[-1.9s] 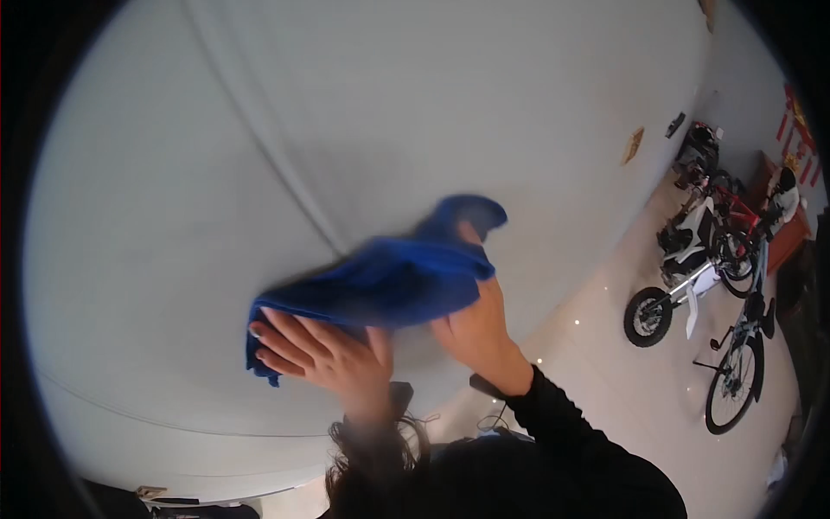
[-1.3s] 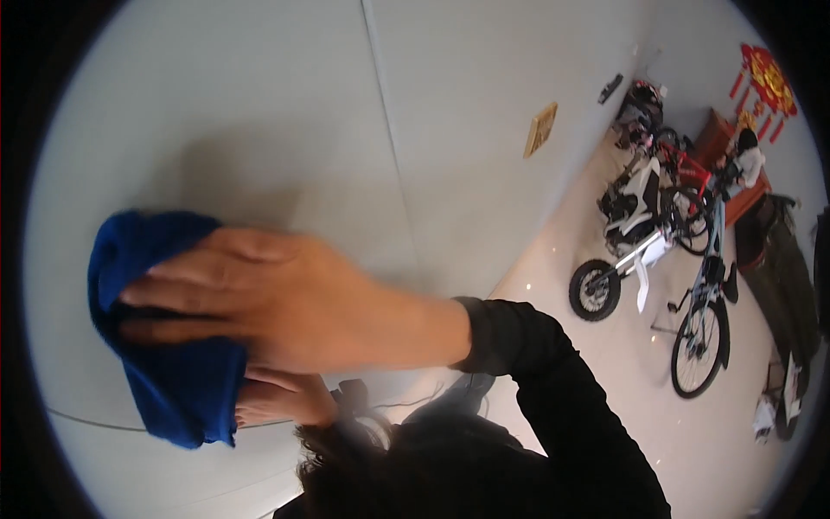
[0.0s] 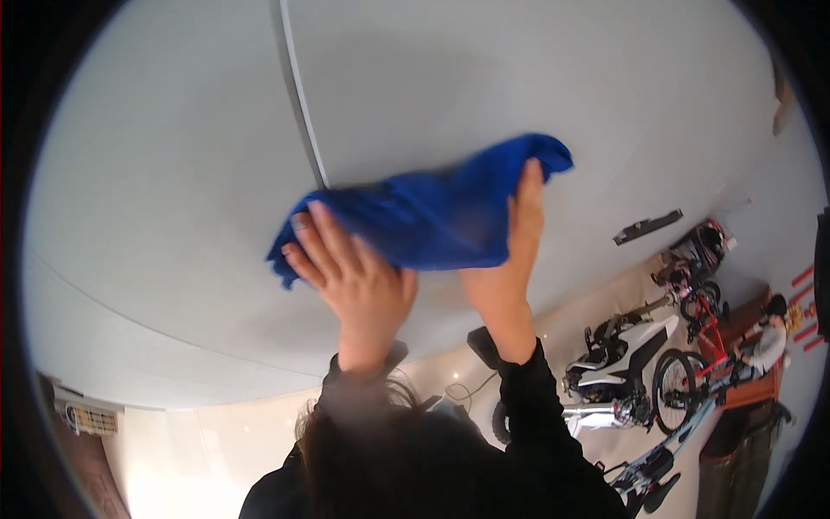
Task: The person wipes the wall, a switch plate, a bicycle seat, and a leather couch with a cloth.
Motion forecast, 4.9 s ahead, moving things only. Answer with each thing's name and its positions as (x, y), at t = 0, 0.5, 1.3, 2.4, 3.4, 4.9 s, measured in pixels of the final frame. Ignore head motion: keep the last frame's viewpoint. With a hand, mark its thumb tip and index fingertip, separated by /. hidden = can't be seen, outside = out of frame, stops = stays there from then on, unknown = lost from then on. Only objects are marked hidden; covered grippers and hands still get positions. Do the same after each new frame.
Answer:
blue cleaning cloth: (425, 218) (375, 299) (381, 303) (362, 311) (314, 314) (403, 315)
left hand: (415, 245)/(345, 208) (367, 304)/(318, 281) (362, 310)/(322, 282) (358, 316)/(333, 291) (310, 336)/(285, 320) (385, 352)/(366, 336)
right hand: (468, 218)/(501, 173) (388, 304)/(446, 252) (383, 299)/(409, 261) (364, 314)/(369, 283) (291, 327)/(304, 275) (398, 339)/(393, 301)

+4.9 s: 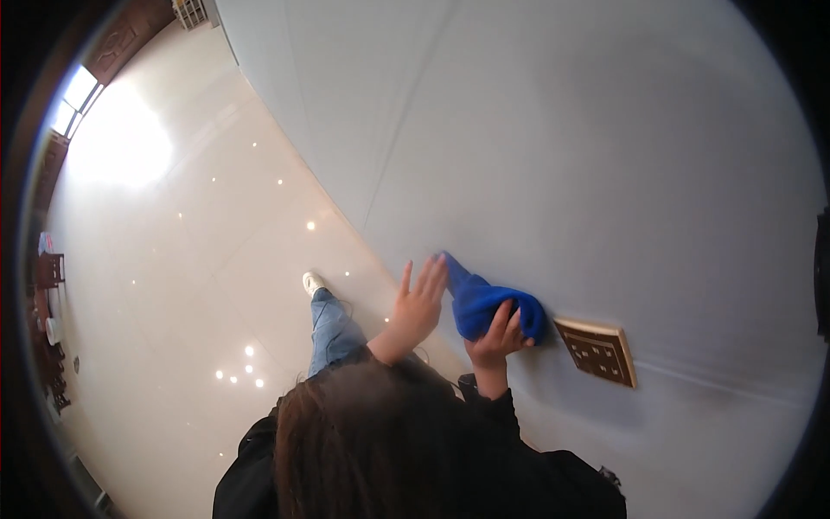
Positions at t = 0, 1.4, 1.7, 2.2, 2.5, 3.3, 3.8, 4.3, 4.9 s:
blue cleaning cloth: (488, 308) (510, 216) (505, 220) (503, 226) (499, 212) (468, 137) (519, 253) (450, 186) (337, 11)
left hand: (433, 296)/(442, 269) (437, 198)/(456, 180) (436, 201)/(454, 184) (440, 202)/(458, 193) (431, 201)/(449, 194) (397, 189)/(419, 162) (472, 248)/(485, 232) (427, 161)/(430, 158) (338, 8)/outside
right hand: (462, 317)/(505, 296) (487, 206)/(546, 215) (470, 213)/(540, 218) (486, 194)/(552, 225) (453, 152)/(543, 181) (442, 125)/(489, 88) (524, 262)/(581, 279) (445, 237)/(490, 245) (325, 55)/(346, 56)

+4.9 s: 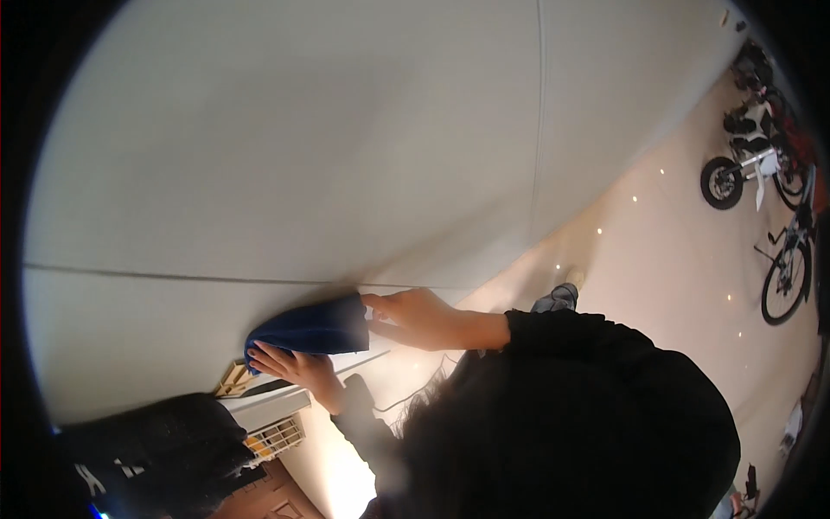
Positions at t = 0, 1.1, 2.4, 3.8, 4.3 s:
blue cleaning cloth: (315, 327) (491, 183) (438, 239) (761, 352) (768, 425)
left hand: (307, 328)/(284, 331) (480, 203)/(502, 185) (424, 255)/(449, 233) (760, 347)/(764, 343) (775, 426)/(764, 427)
right hand: (373, 328)/(370, 306) (535, 194)/(543, 169) (480, 251)/(489, 253) (759, 371)/(760, 366) (752, 468)/(749, 466)

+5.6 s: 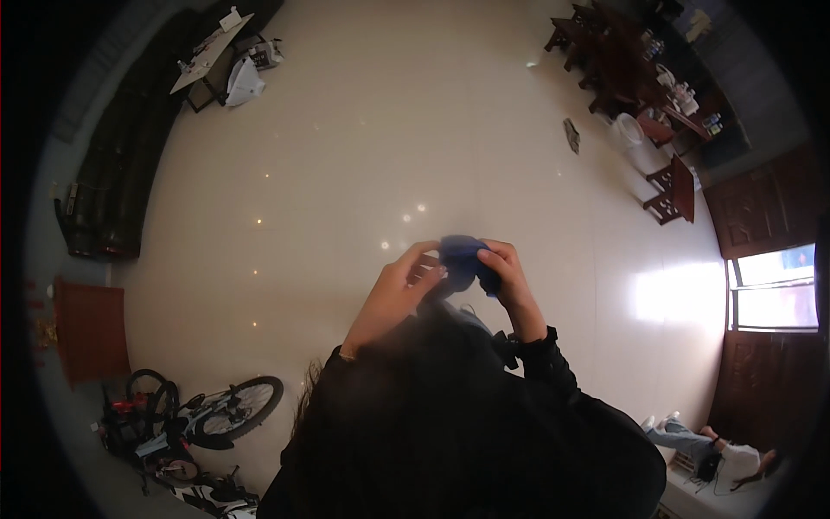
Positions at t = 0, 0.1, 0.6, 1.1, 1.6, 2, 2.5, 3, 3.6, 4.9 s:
blue cleaning cloth: (464, 262) (430, 204) (365, 48) outside outside outside outside outside outside outside
left hand: (437, 274)/(437, 250) (418, 208)/(417, 193) (353, 52)/(356, 49) outside outside outside outside outside outside outside
right hand: (475, 256)/(465, 262) (443, 196)/(439, 197) (380, 38)/(375, 38) outside outside outside outside outside outside outside

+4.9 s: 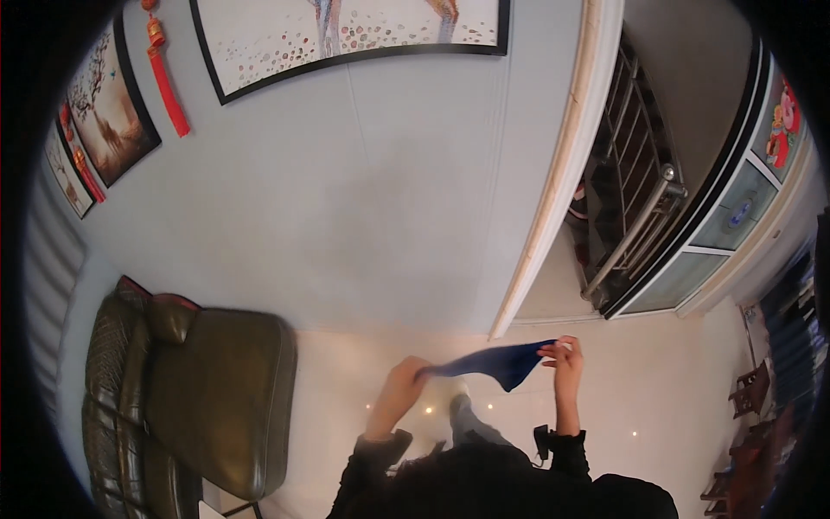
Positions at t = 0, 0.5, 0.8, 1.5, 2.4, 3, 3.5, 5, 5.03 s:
blue cleaning cloth: (497, 363) (468, 245) (417, 161) (322, 147) (480, 159) (312, 152) (389, 148) (275, 153) (270, 154)
left hand: (429, 376)/(429, 369) (415, 271)/(414, 270) (363, 212)/(362, 211) (324, 183)/(316, 167) (461, 177)/(474, 158) (285, 170)/(274, 157) (370, 173)/(374, 155) (290, 205)/(287, 193) (286, 204)/(283, 192)
right hand: (556, 342)/(555, 340) (533, 192)/(538, 190) (435, 134)/(451, 111) (296, 137)/(290, 109) (502, 143)/(526, 121) (290, 143)/(291, 127) (396, 137)/(417, 111) (255, 141)/(246, 119) (248, 141)/(238, 121)

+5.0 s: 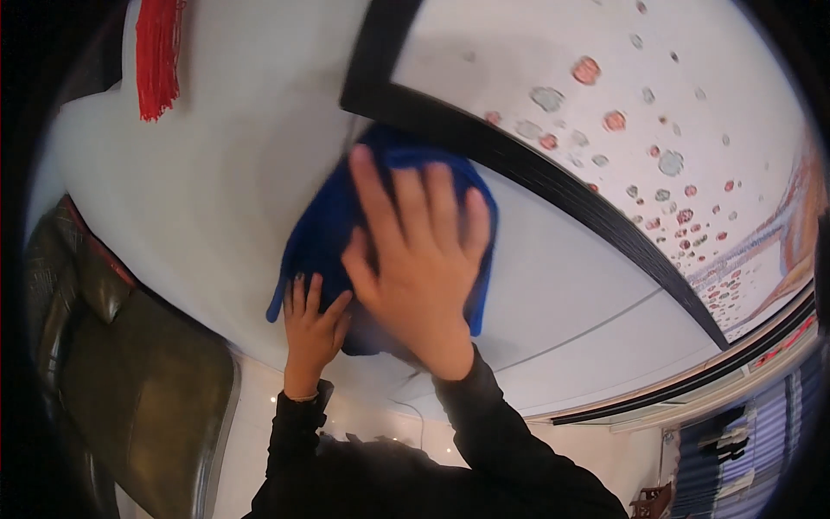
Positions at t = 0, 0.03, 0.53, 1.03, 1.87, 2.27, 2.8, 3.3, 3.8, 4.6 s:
blue cleaning cloth: (370, 244) (359, 240) (458, 324) (573, 389) (370, 324) (390, 343) (603, 361) (586, 379) (586, 372) (551, 385)
left hand: (345, 314)/(348, 294) (339, 311)/(341, 291) (406, 362)/(410, 337) (518, 399)/(544, 390) (339, 366)/(352, 345) (376, 384)/(374, 357) (569, 363)/(584, 348) (578, 377)/(578, 369) (548, 363)/(551, 352) (498, 392)/(500, 386)
right hand: (365, 238)/(367, 168) (345, 229)/(340, 158) (460, 316)/(491, 287) (598, 386)/(632, 373) (364, 326)/(369, 295) (389, 341)/(400, 315) (649, 358)/(678, 351) (611, 382)/(637, 377) (620, 368)/(645, 367) (571, 376)/(603, 365)

